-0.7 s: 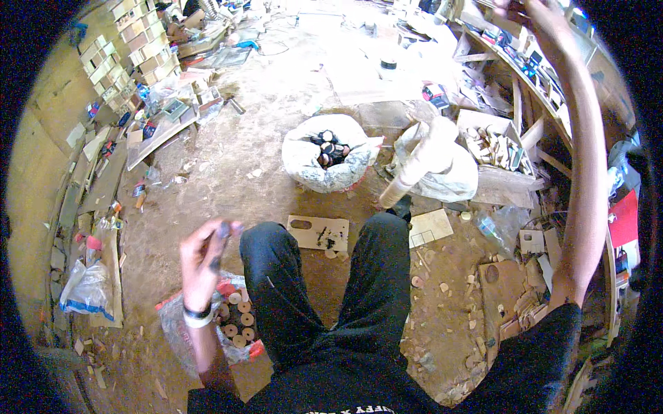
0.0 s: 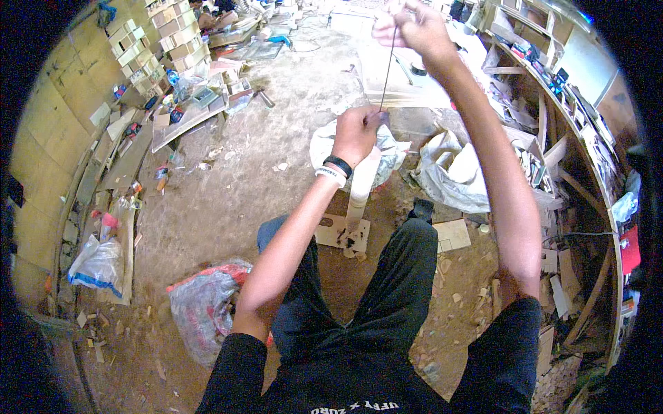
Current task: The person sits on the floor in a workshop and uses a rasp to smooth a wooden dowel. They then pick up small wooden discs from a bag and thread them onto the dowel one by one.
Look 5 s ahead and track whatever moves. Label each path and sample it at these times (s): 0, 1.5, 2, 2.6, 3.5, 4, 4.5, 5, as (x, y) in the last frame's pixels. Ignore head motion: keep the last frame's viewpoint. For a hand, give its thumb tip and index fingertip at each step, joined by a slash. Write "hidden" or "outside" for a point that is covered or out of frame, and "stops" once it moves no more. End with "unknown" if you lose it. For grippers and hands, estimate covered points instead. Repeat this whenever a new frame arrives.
thin rod with stacked wooden discs: (366, 171) (347, 178) (350, 180) (349, 176) (377, 172) (379, 166) (379, 163) (372, 159)
left hand: (379, 122)/(382, 117) (348, 135)/(341, 136) (354, 133)/(346, 134) (353, 135)/(345, 135) (384, 141)/(379, 137) (385, 139)/(379, 137) (383, 139)/(378, 137) (376, 140)/(370, 137)
right hand: (394, 15)/(385, 10) (346, 233)/(353, 223) (350, 236)/(353, 226) (344, 232)/(352, 224) (366, 172)/(380, 162) (370, 166)/(384, 157) (368, 162)/(379, 153) (361, 158)/(375, 147)

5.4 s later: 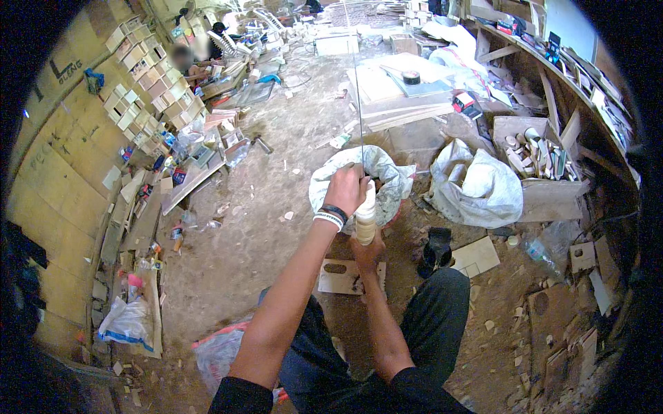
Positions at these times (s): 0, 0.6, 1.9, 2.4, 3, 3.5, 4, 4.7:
thin rod with stacked wooden discs: (366, 215) (362, 217) (350, 214) (354, 216) stops
paintbrush with black bristles and red-tipped handle: (438, 246) (438, 246) (448, 235) (451, 235) (479, 199) (451, 257) (455, 259) (449, 266)
left hand: (367, 177)/(358, 177) (361, 182)/(354, 179) (342, 177)/(337, 176) (349, 176)/(344, 175) (358, 175)/(351, 173) (360, 178)/(352, 177) (362, 179)/(355, 178) (360, 174)/(351, 176)
right hand: (354, 235)/(367, 227) (359, 274)/(366, 265) (443, 234)/(449, 229) (446, 233)/(456, 231) (479, 197)/(490, 195) (448, 255)/(456, 261) (452, 257)/(459, 266) (448, 262)/(456, 269)

